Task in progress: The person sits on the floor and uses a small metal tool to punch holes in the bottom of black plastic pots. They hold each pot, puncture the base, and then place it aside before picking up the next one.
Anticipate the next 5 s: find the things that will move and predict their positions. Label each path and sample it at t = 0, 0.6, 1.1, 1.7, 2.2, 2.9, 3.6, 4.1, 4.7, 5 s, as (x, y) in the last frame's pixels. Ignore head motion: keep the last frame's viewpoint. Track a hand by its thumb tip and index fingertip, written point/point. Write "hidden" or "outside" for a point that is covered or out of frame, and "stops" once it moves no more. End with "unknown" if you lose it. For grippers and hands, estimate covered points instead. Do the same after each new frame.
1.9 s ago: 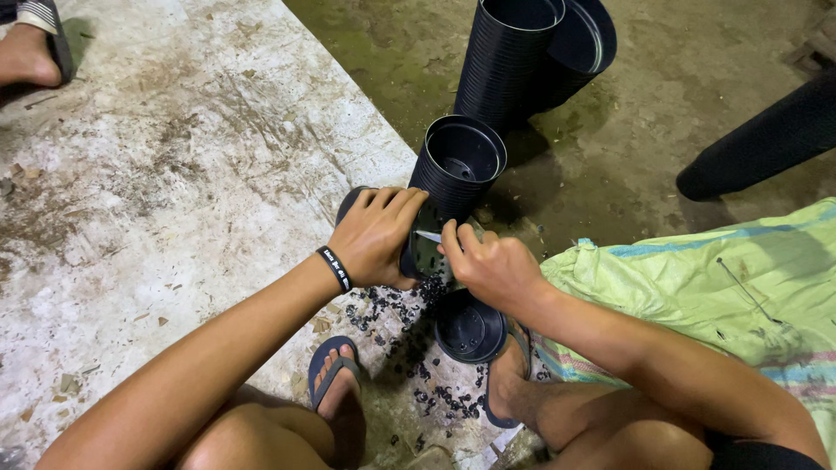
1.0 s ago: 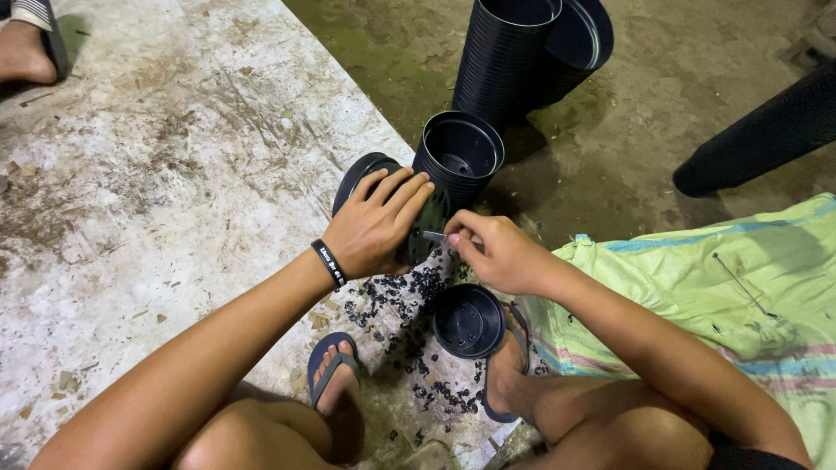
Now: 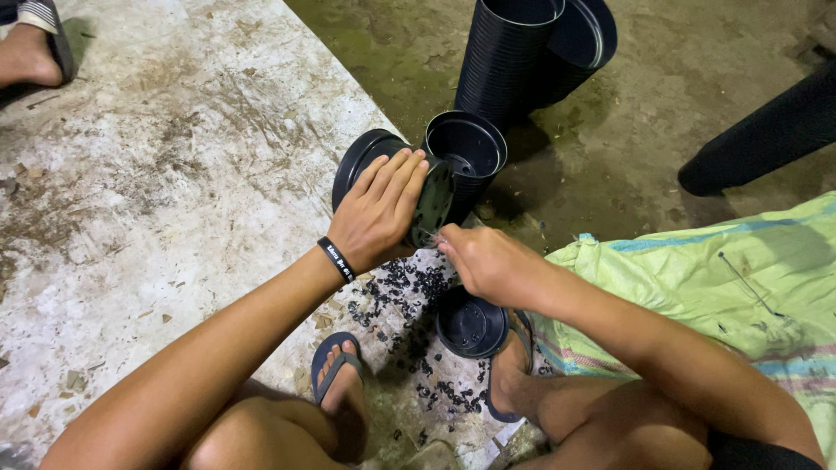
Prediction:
small metal knife: (439, 239) (445, 245) (485, 205) (507, 140) (500, 176) (477, 239) (518, 262) (510, 271) (499, 282) (493, 288)
black plastic pot: (395, 189) (393, 188) (408, 200) (507, 92) (471, 131) (457, 139) stops
black plastic pot: (470, 324) (470, 324) (470, 324) (470, 324) (476, 309) (477, 317) (462, 295) (476, 294) (468, 299) (462, 296)
left hand: (413, 214)/(421, 157) (413, 221)/(422, 167) (420, 248)/(376, 151) (442, 311)/(445, 264) (460, 356)/(458, 351) (463, 357)/(461, 359) (464, 303)/(463, 303) (462, 282)/(464, 297) (462, 286)/(473, 293) (453, 274)/(450, 277)
right hand: (441, 249)/(446, 246) (451, 234)/(438, 262) (479, 218)/(472, 225) (522, 137)/(524, 129) (499, 187)/(503, 173) (476, 250)/(481, 245) (517, 263)/(527, 265) (484, 328)/(501, 278) stops

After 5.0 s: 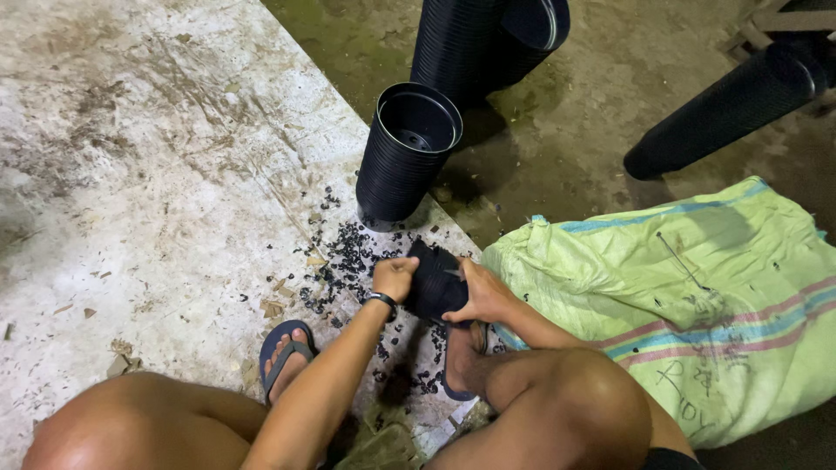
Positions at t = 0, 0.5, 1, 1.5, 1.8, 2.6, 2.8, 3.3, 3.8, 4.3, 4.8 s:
small metal knife: (456, 273) hidden hidden hidden hidden (432, 215) (432, 223) (420, 219) (419, 218) (414, 221) (413, 198)
black plastic pot: (426, 281) (341, 225) (413, 244) (427, 193) (408, 227) (385, 240) (388, 245) (390, 254) (389, 251) (359, 219) (371, 217)
black plastic pot: hidden (415, 275) (430, 291) stops
left hand: (416, 258)/(414, 262) (309, 225)/(317, 229) (362, 235)/(377, 232) (424, 246)/(397, 136) (399, 283)/(398, 163) (376, 290)/(384, 188) (378, 298)/(392, 195) (378, 305)/(398, 205) (381, 295)/(394, 201) (354, 270)/(401, 201) (369, 267)/(391, 179)
right hand: (448, 318)/(459, 262) (434, 308)/(453, 264) (449, 268)/(458, 204) (433, 237)/(445, 141) (419, 231)/(436, 180) (437, 221)/(441, 218) (435, 229)/(444, 222) (424, 228)/(443, 223) (417, 226)/(441, 221) (414, 221)/(430, 246) (433, 221)/(424, 198)

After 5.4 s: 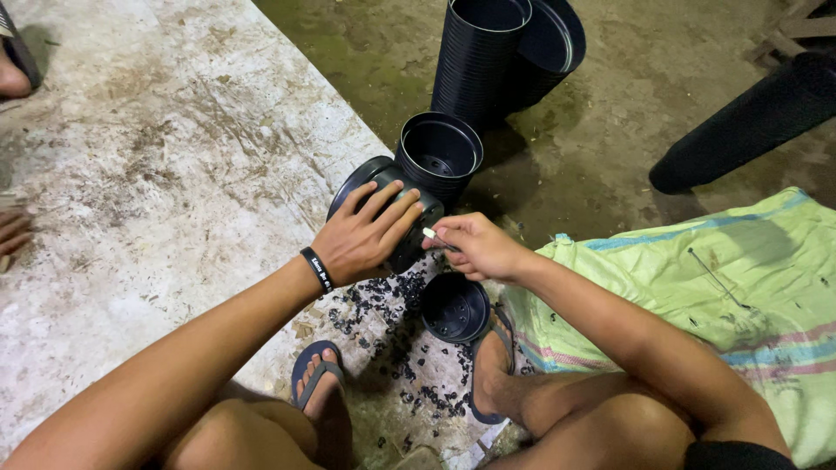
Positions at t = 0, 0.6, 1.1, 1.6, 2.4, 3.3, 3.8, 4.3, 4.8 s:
small metal knife: (439, 239) (432, 222) (440, 234) (458, 227) (440, 236) (431, 239) (432, 242) (438, 223) (442, 230)
black plastic pot: (387, 214) (380, 204) (385, 208) (386, 226) (389, 240) (385, 241) (373, 222) (369, 216) (365, 201)
left hand: (388, 259)/(417, 202) (391, 241)/(415, 189) (393, 243)/(419, 201) (384, 274)/(371, 179) (388, 285)/(385, 191) (380, 285)/(387, 195) (369, 268)/(405, 199) (372, 270)/(383, 179) (372, 263)/(394, 185)
right hand: (435, 232)/(426, 247) (435, 233)/(448, 226) (444, 225)/(436, 254) (462, 241)/(463, 232) (456, 240)/(453, 223) (437, 245)/(457, 232) (436, 235)/(451, 260) (449, 233)/(450, 226) (447, 224)/(442, 245)

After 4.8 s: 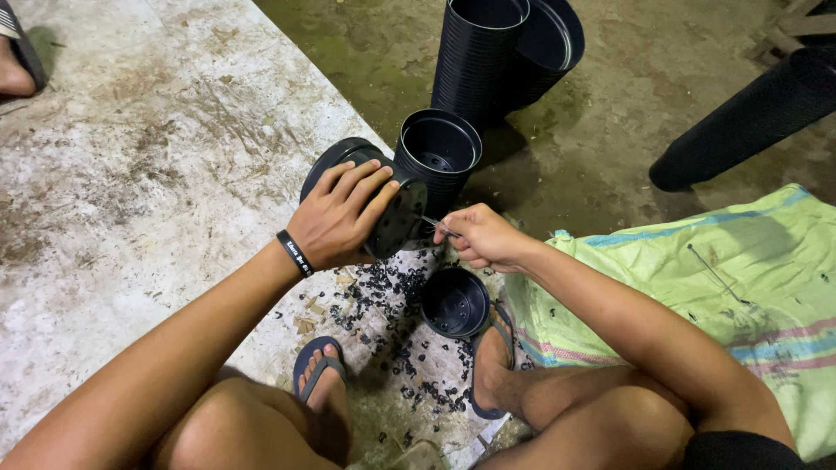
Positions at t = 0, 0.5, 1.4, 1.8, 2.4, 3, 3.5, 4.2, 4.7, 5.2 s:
small metal knife: (443, 227) (445, 220) (455, 220) (453, 213) (442, 229) (443, 234) (421, 246) (414, 243) (416, 251) (420, 239)
black plastic pot: (366, 198) (371, 197) (387, 212) (382, 214) (373, 203) (386, 212) (392, 229) (395, 223) (374, 194) (365, 195)
left hand: (373, 260)/(395, 182) (376, 256)/(399, 182) (385, 257)/(369, 165) (386, 259)/(376, 170) (377, 264)/(395, 184) (390, 260)/(365, 163) (395, 273)/(382, 176) (402, 267)/(386, 175) (384, 232)/(413, 187) (389, 246)/(385, 162)
right hand: (447, 222)/(443, 242) (437, 226)/(441, 230) (459, 225)/(454, 246) (460, 225)/(460, 216) (447, 228)/(443, 244) (449, 247)/(449, 242) (430, 255)/(430, 237) (417, 247)/(430, 235) (413, 249)/(425, 273) (423, 244)/(423, 242)

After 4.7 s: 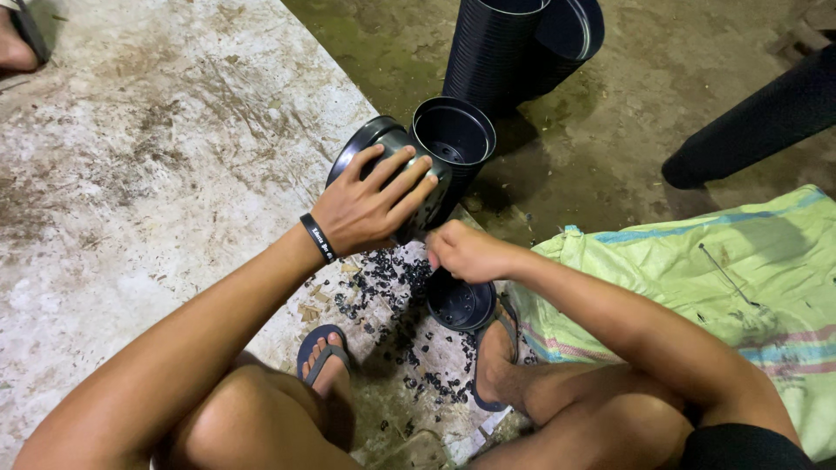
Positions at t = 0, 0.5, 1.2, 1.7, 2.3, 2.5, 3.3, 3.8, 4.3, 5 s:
small metal knife: (428, 240) (435, 228) (432, 235) (429, 237) (454, 205) (478, 205) (461, 146) (472, 214) (470, 222) hidden
black plastic pot: (389, 180) (380, 181) (387, 168) (377, 170) (386, 182) (403, 189) (459, 128) stops
black plastic pot: (461, 298) (461, 298) (461, 298) (461, 298) (461, 298) (461, 298) (465, 293) (461, 293) (462, 295) (471, 277)
left hand: (399, 220)/(431, 174) (404, 234)/(405, 147) (405, 200)/(415, 154) (393, 215)/(399, 154) (395, 230)/(358, 129) (406, 241)/(373, 133) (445, 331)/(452, 315) (454, 326)/(458, 326) (452, 334)/(448, 333) (459, 267)/(472, 274)
right hand: (426, 238)/(437, 263) (438, 233)/(438, 232) (429, 244)/(435, 246) (434, 228)/(430, 256) (459, 227)/(455, 223) (468, 211)/(465, 211) (471, 163)/(466, 145) (472, 227)/(472, 217) (471, 238)/(475, 230) (491, 311)/(504, 258)

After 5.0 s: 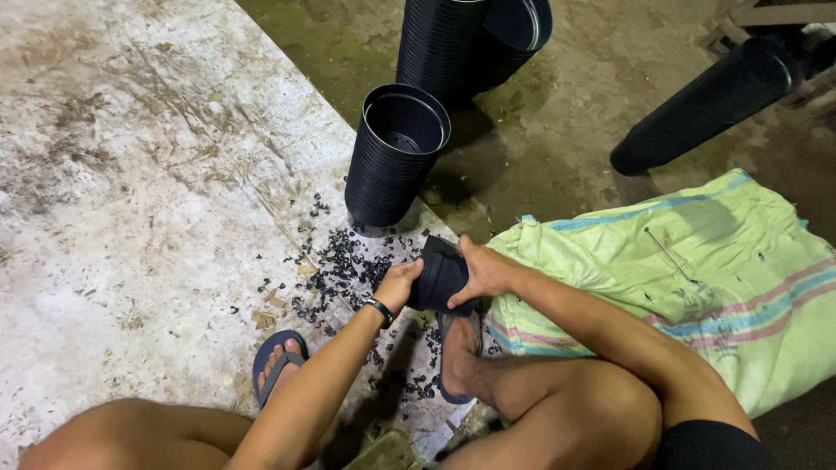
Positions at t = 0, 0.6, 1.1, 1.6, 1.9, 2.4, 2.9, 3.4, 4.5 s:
small metal knife: hidden hidden hidden hidden hidden (438, 297) hidden hidden (414, 228)
black plastic pot: (432, 273) (428, 273) (431, 266) (398, 257) (375, 264) (362, 264) (393, 224) (395, 239) (361, 258)
black plastic pot: (447, 278) (445, 278) (445, 272) (451, 268) (438, 286) (406, 291) stops
left hand: (420, 262)/(433, 268) (417, 260)/(433, 264) (419, 252)/(422, 255) (376, 239)/(376, 248) (366, 244)/(365, 250) (341, 244)/(337, 249) (344, 219)/(366, 215) (379, 282)/(374, 167) (358, 298)/(358, 207)
right hand: (453, 306)/(464, 252) (453, 303)/(462, 251) (446, 300)/(463, 253) (459, 295)/(478, 250) (456, 315)/(456, 260) (450, 323)/(437, 287) (406, 268)/(431, 198) (411, 280)/(432, 219) (411, 239)/(428, 238)

